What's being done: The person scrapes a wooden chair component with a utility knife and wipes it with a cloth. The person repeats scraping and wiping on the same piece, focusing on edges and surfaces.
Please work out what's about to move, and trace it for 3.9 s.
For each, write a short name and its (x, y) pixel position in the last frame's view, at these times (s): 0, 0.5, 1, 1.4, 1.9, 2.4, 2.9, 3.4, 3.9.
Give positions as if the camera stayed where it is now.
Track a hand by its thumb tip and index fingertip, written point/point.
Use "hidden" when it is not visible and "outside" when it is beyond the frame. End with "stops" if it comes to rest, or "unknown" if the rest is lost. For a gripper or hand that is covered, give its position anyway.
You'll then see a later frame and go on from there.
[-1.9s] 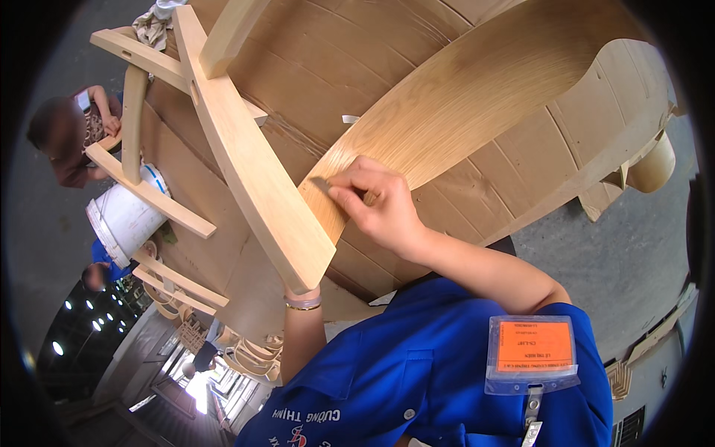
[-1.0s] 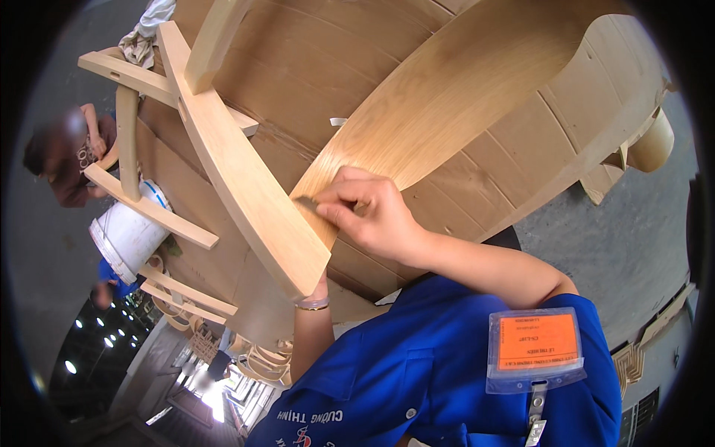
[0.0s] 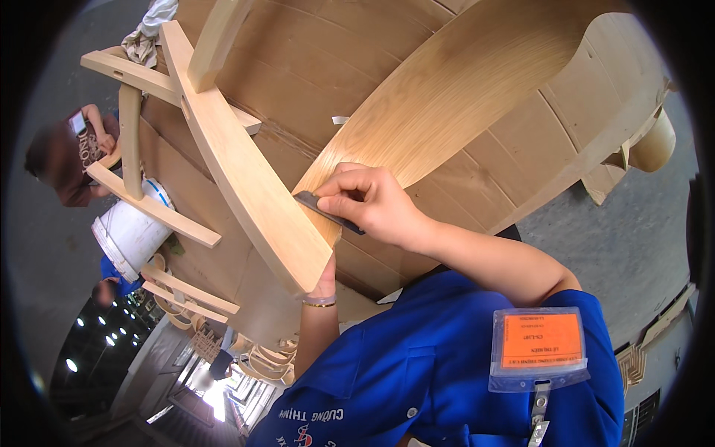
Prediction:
dark metal utility knife blade: (328, 212) (414, 228) (489, 163) (500, 175) (516, 166) (531, 176) (558, 192) (567, 197) (563, 186)
crumpled beige cloth: hidden (405, 243) (317, 179) (325, 148) (354, 111) (330, 143) (485, 21) (401, 43) (336, 135)
left hand: (286, 228)/(301, 205) (384, 244)/(387, 220) (362, 186)/(362, 169) (355, 140)/(349, 130) (368, 124)/(362, 103) (349, 163)/(341, 132) (476, 40)/(491, 19) (438, 58)/(436, 31) (371, 145)/(363, 131)
right hand: (319, 203)/(319, 203) (423, 230)/(424, 224) (495, 164)/(496, 160) (505, 175)/(506, 172) (521, 167)/(522, 165) (529, 167)/(529, 166) (557, 182)/(557, 181) (567, 187)/(567, 189) (563, 177)/(564, 178)

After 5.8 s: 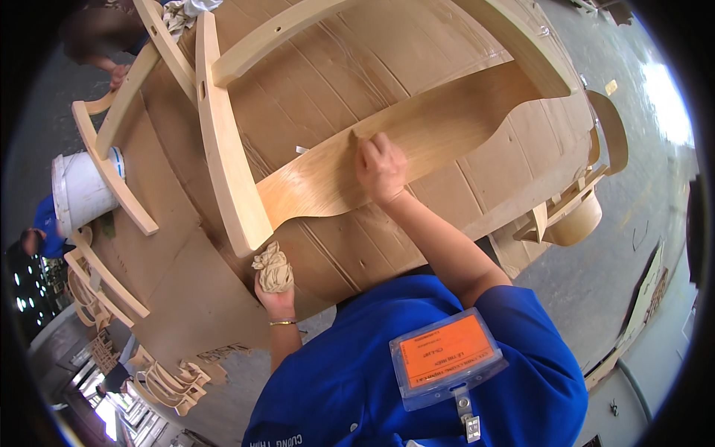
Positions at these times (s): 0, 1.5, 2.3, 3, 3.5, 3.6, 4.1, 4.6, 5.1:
dark metal utility knife blade: (357, 139) (321, 153) (306, 164) (325, 155) (302, 172) (299, 174) (309, 167) (281, 189) (274, 212)
right hand: (361, 146)/(361, 146) (330, 162)/(327, 160) (322, 168)/(320, 165) (334, 162)/(333, 161) (316, 176)/(315, 175) (313, 178)/(312, 176) (315, 178)/(314, 175) (291, 195)/(292, 194) (281, 202)/(283, 204)

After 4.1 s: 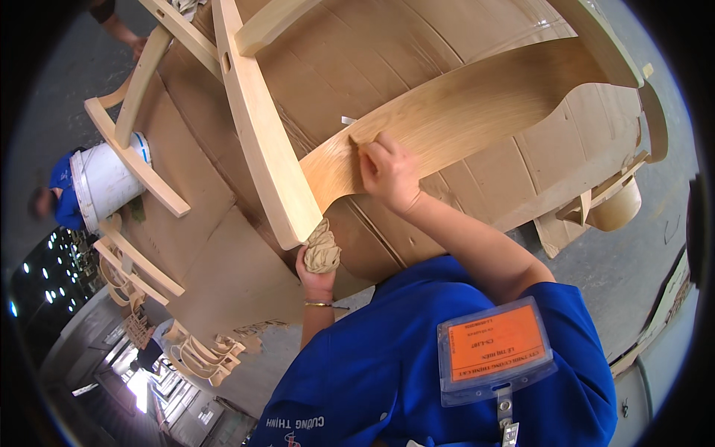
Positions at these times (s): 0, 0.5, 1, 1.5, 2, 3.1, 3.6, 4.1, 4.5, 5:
dark metal utility knife blade: (355, 144) (325, 169) (319, 196) (326, 162) (319, 162) (488, 182) (501, 182) (508, 181) (509, 182) (520, 184)
crumpled beige cloth: (322, 248) (320, 249) (320, 249) (319, 249) (319, 250) (322, 166) (315, 164) (324, 170) (313, 182) (309, 186)
left hand: (302, 247)/(316, 230) (302, 247)/(316, 230) (301, 247)/(315, 230) (301, 247)/(313, 231) (301, 248)/(314, 232) (314, 166)/(334, 163) (307, 163)/(324, 161) (300, 177)/(314, 168) (291, 187)/(317, 172) (308, 175)/(310, 178)
right hand: (363, 155)/(361, 152) (337, 175)/(338, 174) (327, 184)/(328, 187) (328, 174)/(331, 175) (322, 165)/(326, 168) (494, 169)/(489, 168) (508, 168)/(502, 165) (515, 168)/(510, 164) (517, 170)/(511, 168) (528, 171)/(523, 169)

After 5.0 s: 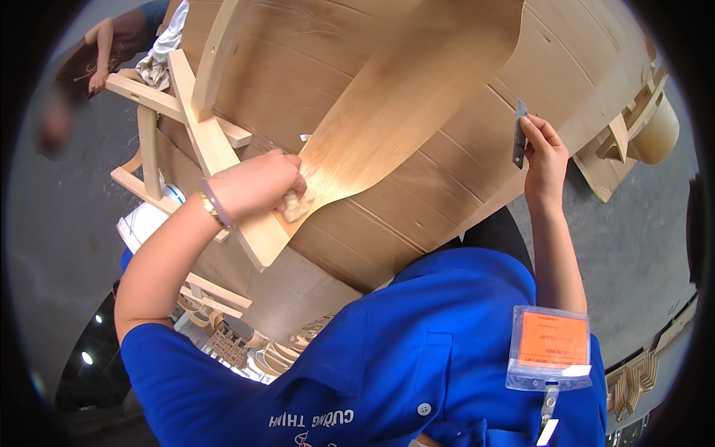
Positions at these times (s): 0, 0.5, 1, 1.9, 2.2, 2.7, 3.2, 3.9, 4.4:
dark metal utility knife blade: (520, 134) (523, 146) (526, 149) (563, 158) (537, 146) (363, 129) (354, 109) (379, 82) (355, 113)
crumpled beige cloth: (294, 202) (378, 103) (326, 185) (364, 161) (399, 202) (362, 270) (353, 260) (338, 249) (340, 250)
left hand: (289, 194)/(294, 195) (361, 107)/(369, 104) (321, 180)/(324, 180) (352, 167)/(361, 159) (390, 218)/(391, 204) (349, 270)/(348, 254) (339, 259)/(341, 244) (321, 247)/(325, 232) (323, 249)/(328, 234)
right hand: (524, 117)/(518, 116) (528, 130)/(522, 128) (532, 133)/(526, 129) (568, 146)/(563, 141) (536, 135)/(530, 127) (368, 131)/(369, 127) (364, 115)/(365, 118) (382, 92)/(383, 95) (367, 121)/(366, 124)

